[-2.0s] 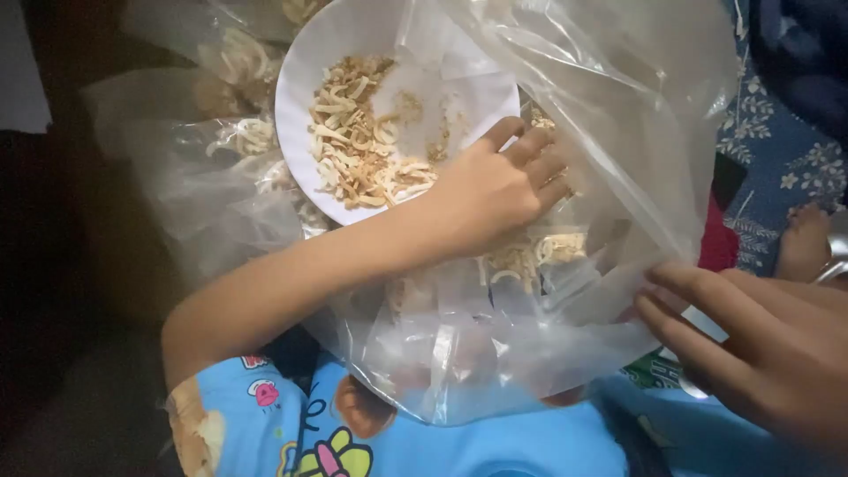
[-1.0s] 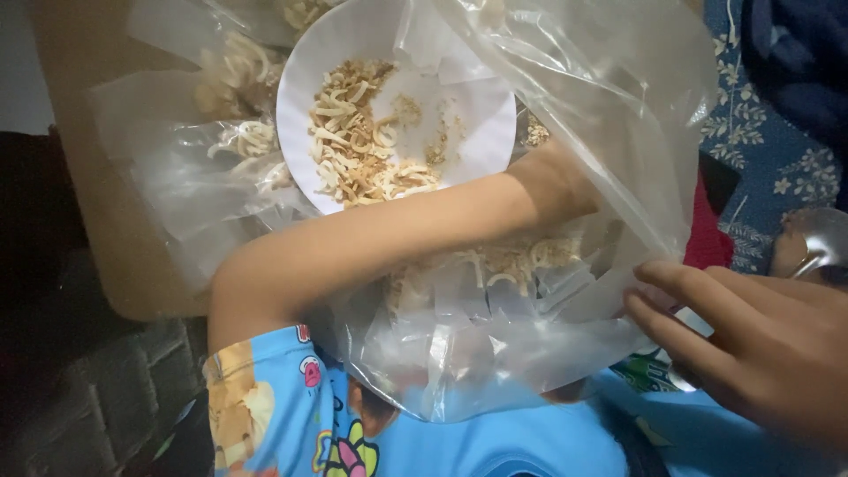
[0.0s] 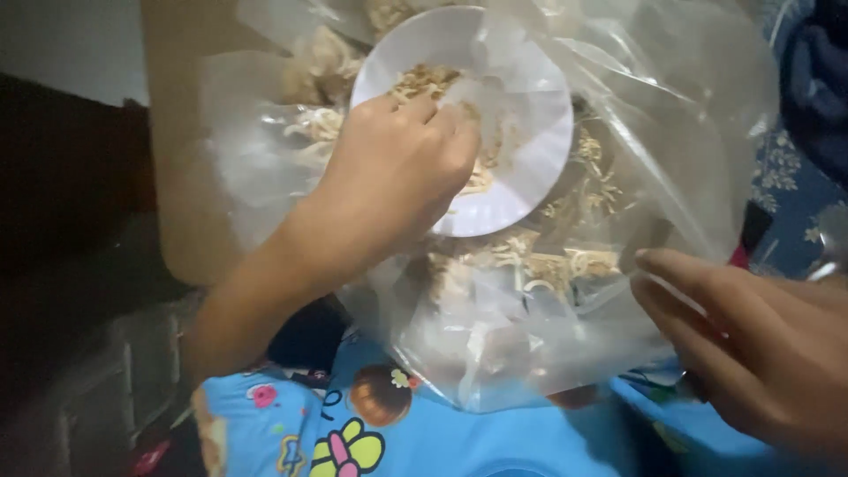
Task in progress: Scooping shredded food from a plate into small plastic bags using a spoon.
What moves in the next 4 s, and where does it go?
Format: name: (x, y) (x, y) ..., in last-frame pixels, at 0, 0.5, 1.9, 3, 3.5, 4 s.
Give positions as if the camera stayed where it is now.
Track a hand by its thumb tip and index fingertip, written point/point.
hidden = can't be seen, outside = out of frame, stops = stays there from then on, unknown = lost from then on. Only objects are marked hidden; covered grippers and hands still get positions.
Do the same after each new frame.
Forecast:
metal spoon: hidden hidden (547, 194) (564, 207) (563, 211) (603, 206)
small clear plastic bag: hidden hidden (234, 151) (239, 170) (230, 174) (53, 141)
large clear plastic bag: (590, 219) (549, 143) stops
left hand: (428, 147)/(437, 163) (438, 106)/(402, 88) (214, 191)/(211, 189) (245, 175)/(231, 160) (239, 158)/(229, 147) outside
right hand: (672, 329)/(645, 257) (556, 313)/(541, 220) (618, 271)/(593, 232) (608, 276)/(600, 220) (605, 282)/(595, 224) (650, 322)/(656, 209)

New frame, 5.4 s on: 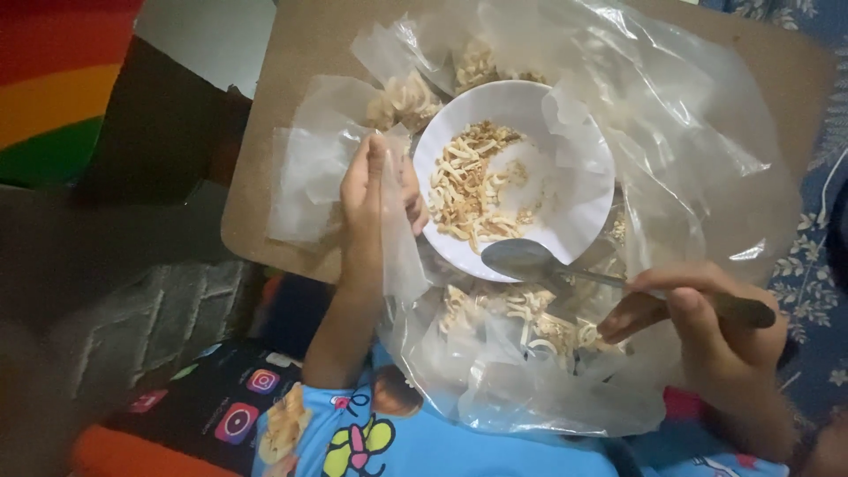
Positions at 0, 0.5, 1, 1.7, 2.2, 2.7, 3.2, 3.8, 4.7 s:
metal spoon: (603, 280) (626, 278) (663, 273) (677, 274) (673, 275) (647, 266) (633, 271) (619, 308) (566, 142)
small clear plastic bag: (400, 219) (436, 189) (456, 197) (463, 191) (467, 193) (505, 212) (568, 262) (559, 289) (324, 246)
left hand: (377, 143)/(395, 128) (429, 164)/(349, 131) (448, 177)/(366, 154) (463, 174)/(379, 150) (468, 180)/(398, 150) (516, 217)/(492, 176) (501, 334)/(547, 194) (548, 313)/(542, 256) (351, 252)/(301, 231)
right hand: (673, 292)/(630, 285) (715, 291)/(676, 287) (798, 363)/(724, 303) (842, 379)/(757, 302) (826, 369)/(751, 307) (764, 297)/(702, 281) (769, 293)/(717, 288) (690, 318)/(654, 297) (581, 157)/(576, 131)

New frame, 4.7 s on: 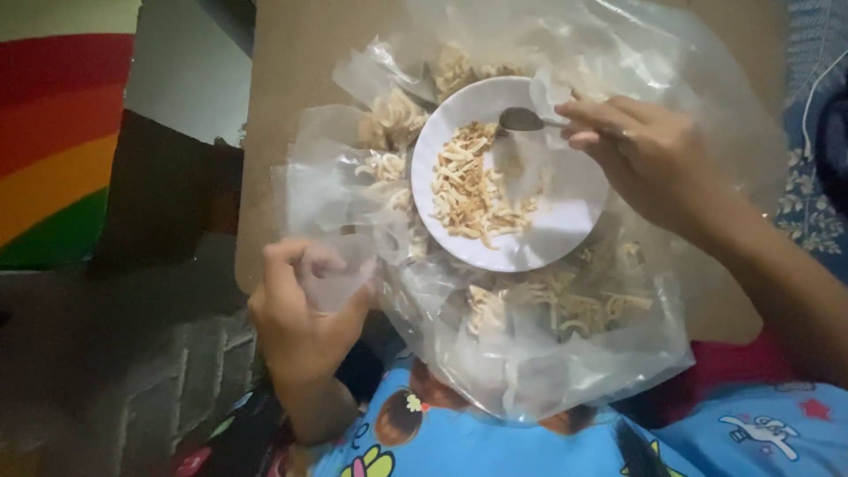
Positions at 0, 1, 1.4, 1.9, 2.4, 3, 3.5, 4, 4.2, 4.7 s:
metal spoon: (556, 125) (545, 175) (597, 162) (647, 166) (665, 137) (613, 196) (632, 291) (672, 245) (653, 212) (575, 216)
small clear plastic bag: (347, 268) (381, 257) (441, 247) (485, 234) (483, 242) (511, 224) (522, 257) (457, 253) (432, 265) (432, 260)
left hand: (374, 269)/(323, 258) (413, 268)/(364, 251) (472, 266)/(416, 232) (519, 251)/(477, 210) (502, 260)/(466, 217) (530, 231)/(510, 202) (525, 249)/(530, 239) (478, 279)/(450, 234) (440, 291)/(424, 243) (445, 278)/(425, 241)
right hand: (574, 135)/(563, 113) (578, 148)/(554, 166) (664, 133)/(625, 150) (714, 111)/(668, 148) (719, 89)/(685, 143) (650, 199)/(605, 191) (673, 353)/(640, 299) (786, 293)/(716, 261) (698, 224)/(671, 208) (612, 206)/(584, 209)

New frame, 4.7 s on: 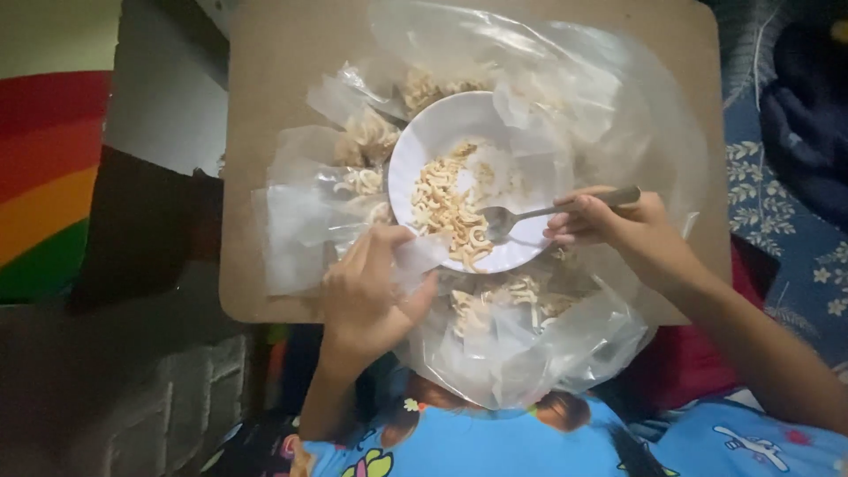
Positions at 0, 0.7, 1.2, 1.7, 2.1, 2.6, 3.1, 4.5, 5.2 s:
metal spoon: (546, 211) (599, 159) (620, 161) (602, 161) (588, 140) (563, 153) (563, 158) (686, 189) (620, 185)
small clear plastic bag: (417, 260) (445, 241) (459, 238) (462, 233) (458, 224) (462, 225) (465, 219) (450, 212) (450, 227)
left hand: (431, 277)/(409, 242) (472, 246)/(442, 231) (491, 253)/(457, 240) (506, 258)/(478, 227) (502, 247)/(471, 183) (503, 274)/(479, 195) (488, 250)/(465, 184) (496, 224)/(457, 158) (453, 232)/(445, 186)
right hand: (578, 198)/(554, 203) (648, 141)/(616, 149) (677, 127)/(629, 151) (657, 134)/(607, 151) (642, 115)/(591, 131) (606, 117)/(559, 146) (602, 125)/(559, 152) (673, 228)/(627, 152) (636, 188)/(599, 158)

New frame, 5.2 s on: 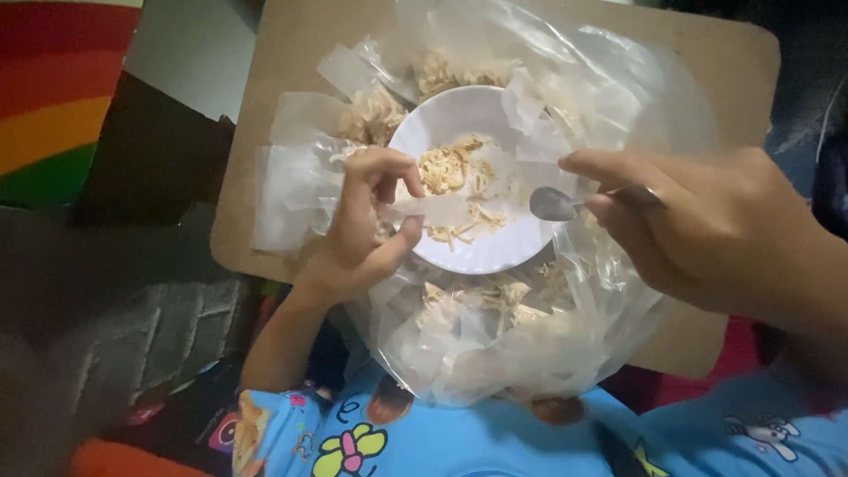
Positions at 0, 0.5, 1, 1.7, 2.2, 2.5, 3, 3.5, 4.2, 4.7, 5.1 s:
metal spoon: (592, 201) (572, 316) (653, 395) (636, 438) (626, 412) (604, 415) (551, 280) (580, 297) (576, 261) (626, 236) (623, 242)
small clear plastic bag: (427, 212) (462, 224) (565, 251) (585, 329) (588, 330) (574, 325) stops
small clear plastic bag: hidden hidden hidden hidden hidden hidden (288, 187) (293, 182) (357, 189) (407, 183) (418, 188)
large clear plastic bag: (541, 212) (541, 212) (560, 241) (558, 259) (545, 238) (536, 233) (537, 213) stops
left hand: (419, 217)/(411, 167) (463, 221)/(461, 213) (559, 245)/(563, 241) (596, 369)/(592, 366) (618, 372)/(625, 355) (421, 237)/(429, 206) (317, 217)/(242, 171) (288, 198)/(263, 168) (347, 177)/(339, 164) (377, 157)/(375, 166) (392, 161)/(396, 171)
right hand: (606, 207)/(577, 169) (592, 358)/(558, 308) outside/(630, 439) outside outside/(612, 463) outside/(592, 448) (591, 366)/(560, 302) (610, 381)/(587, 298) (645, 234)/(604, 241) (764, 268)/(680, 245) (784, 270)/(722, 263)

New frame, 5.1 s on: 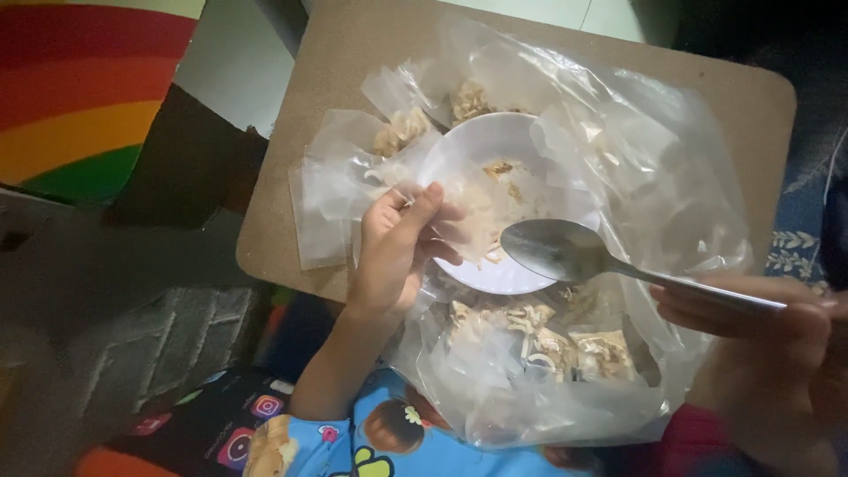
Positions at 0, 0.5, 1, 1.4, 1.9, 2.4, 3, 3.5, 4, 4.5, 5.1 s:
metal spoon: (649, 277) (619, 262) (580, 224) (564, 195) (587, 247) (615, 208) (526, 174) (541, 193) (601, 168) (577, 132) (547, 168)
small clear plastic bag: (457, 215) (486, 213) (500, 199) (490, 193) (535, 223) (414, 228) (368, 224) (395, 220) (443, 208) (474, 188) (329, 224)
left hand: (436, 187)/(435, 197) (472, 208)/(482, 197) (500, 220)/(516, 217) (512, 297)/(515, 275) (537, 262)/(541, 186) (420, 229)/(398, 202) (381, 244)/(355, 208) (402, 242)/(365, 218) (448, 234)/(422, 188) (478, 209)/(467, 177) (383, 241)/(365, 229)
right hand: (813, 314)/(751, 303) (700, 278)/(724, 275) (650, 235)/(627, 232) (651, 200)/(634, 203) (646, 247)/(640, 240) (693, 204)/(694, 207) (570, 179)/(547, 173) (574, 170)/(556, 182) (672, 141)/(640, 152) (648, 106)/(610, 107) (585, 199)/(567, 183)

